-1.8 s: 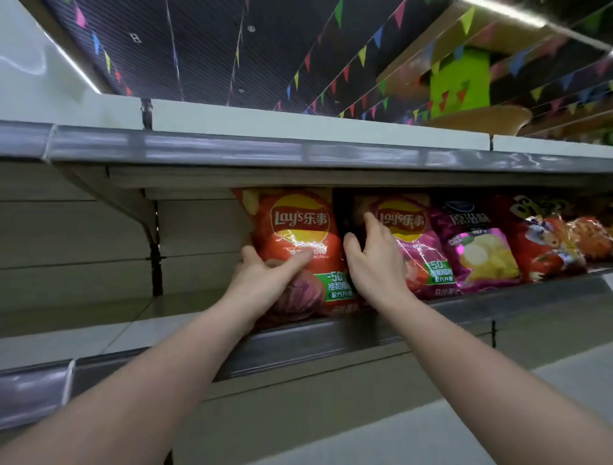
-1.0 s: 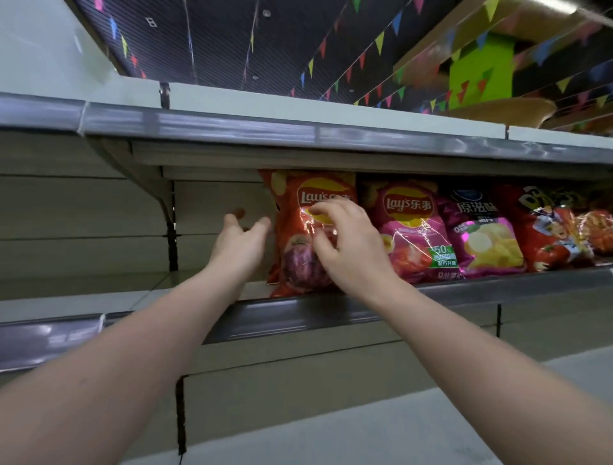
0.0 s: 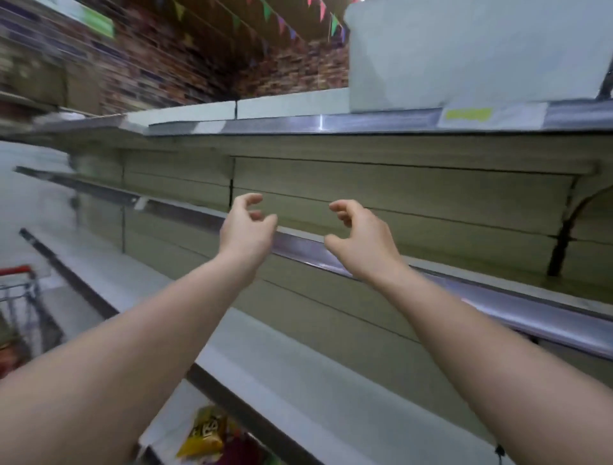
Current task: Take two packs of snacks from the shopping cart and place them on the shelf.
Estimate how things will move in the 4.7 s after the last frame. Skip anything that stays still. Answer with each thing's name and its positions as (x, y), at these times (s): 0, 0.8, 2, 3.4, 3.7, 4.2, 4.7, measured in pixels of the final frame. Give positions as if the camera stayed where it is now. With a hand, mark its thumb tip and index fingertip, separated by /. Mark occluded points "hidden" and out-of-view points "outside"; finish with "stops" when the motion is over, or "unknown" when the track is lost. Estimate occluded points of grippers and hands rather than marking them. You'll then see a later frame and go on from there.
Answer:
left hand: (272, 213)/(262, 195) outside outside outside outside outside outside
right hand: (328, 233)/(327, 200) (59, 312)/(64, 288) outside outside outside outside outside

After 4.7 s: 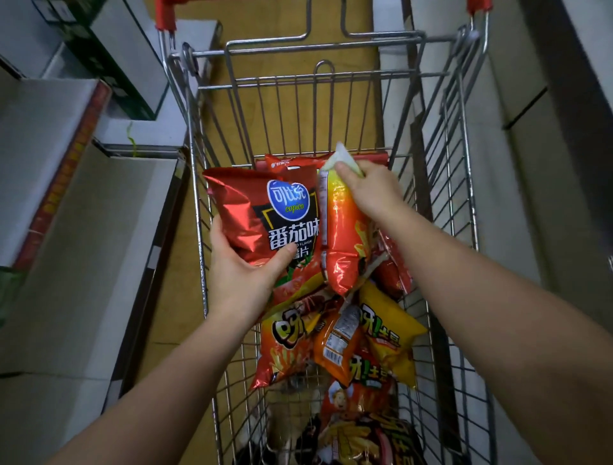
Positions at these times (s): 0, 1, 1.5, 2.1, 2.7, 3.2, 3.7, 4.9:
red Copico tomato chip bag: (273, 235) (257, 226) (179, 140) hidden hidden hidden hidden hidden
orange and white kimchi potato stick bag: (345, 221) (345, 221) (382, 119) hidden hidden hidden hidden hidden
left hand: (297, 248)/(238, 208) (279, 234)/(217, 188) (240, 151)/(136, 69) unknown
right hand: (338, 156)/(343, 164) (355, 204)/(341, 214) (357, 95)/(393, 72) unknown

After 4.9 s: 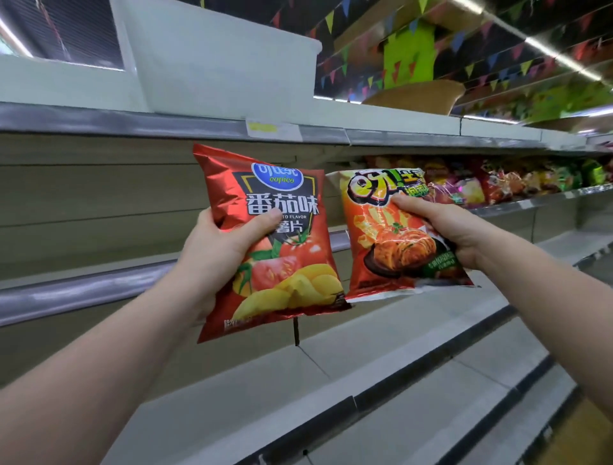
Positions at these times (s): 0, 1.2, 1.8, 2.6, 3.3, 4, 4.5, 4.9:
red Copico tomato chip bag: (273, 240) hidden (384, 199) (353, 189) (352, 193) (361, 189) hidden hidden
orange and white kimchi potato stick bag: (400, 233) (337, 198) (346, 195) hidden hidden hidden hidden hidden
right hand: (387, 202)/(385, 217) (333, 184)/(333, 185) (337, 177)/(332, 180) (364, 182)/(358, 168) (356, 190)/(355, 172) (343, 189)/(338, 180) (194, 243)/(174, 220) outside

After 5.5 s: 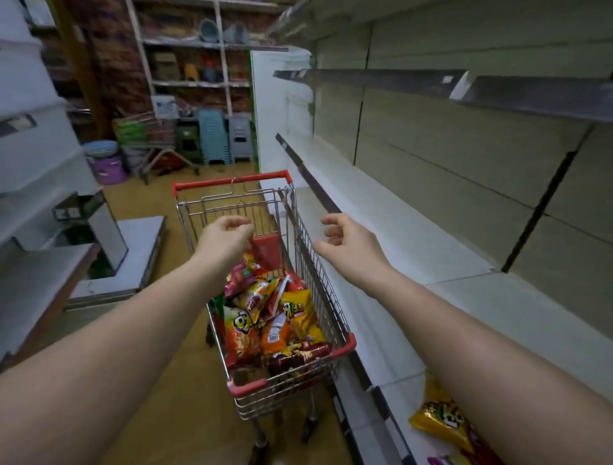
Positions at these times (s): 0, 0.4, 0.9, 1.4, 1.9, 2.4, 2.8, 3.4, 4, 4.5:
pink Lay's tomato chip bag: (239, 278) (239, 278) (239, 278) (229, 278) (235, 276) (222, 275) (225, 276) (223, 278) (224, 220) (258, 164)
red tomato potato stick bag: hidden (241, 251) (241, 251) (241, 251) (241, 251) (246, 258) (251, 265) (251, 264) (257, 216) (292, 165)
left hand: (250, 223)/(252, 219) (220, 245)/(217, 246) (223, 248)/(216, 254) (229, 263)/(215, 269) (245, 262)/(223, 264) (227, 259)/(206, 265) (229, 260)/(207, 265) (230, 258)/(207, 260) (216, 202)/(206, 199) (225, 137)/(236, 139)
right hand: (312, 237)/(318, 214) (258, 240)/(265, 229) (240, 243)/(249, 239) (244, 253)/(248, 253) (246, 255)/(242, 264) (239, 250)/(254, 250) (236, 261)/(246, 267) (236, 260)/(244, 259) (236, 210)/(249, 209) (271, 155)/(290, 156)

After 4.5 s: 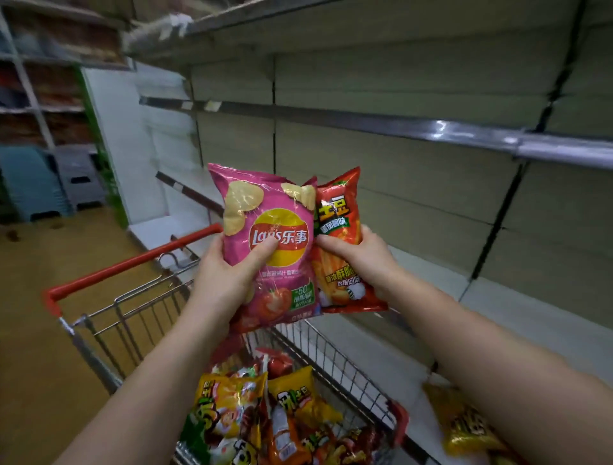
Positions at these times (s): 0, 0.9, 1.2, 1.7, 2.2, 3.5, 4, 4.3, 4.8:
pink Lay's tomato chip bag: (270, 247) outside outside hidden hidden hidden hidden hidden hidden
red tomato potato stick bag: (342, 244) outside hidden hidden hidden hidden hidden hidden hidden
left hand: (278, 238)/(253, 225) outside unknown
right hand: (312, 238)/(329, 231) outside unknown

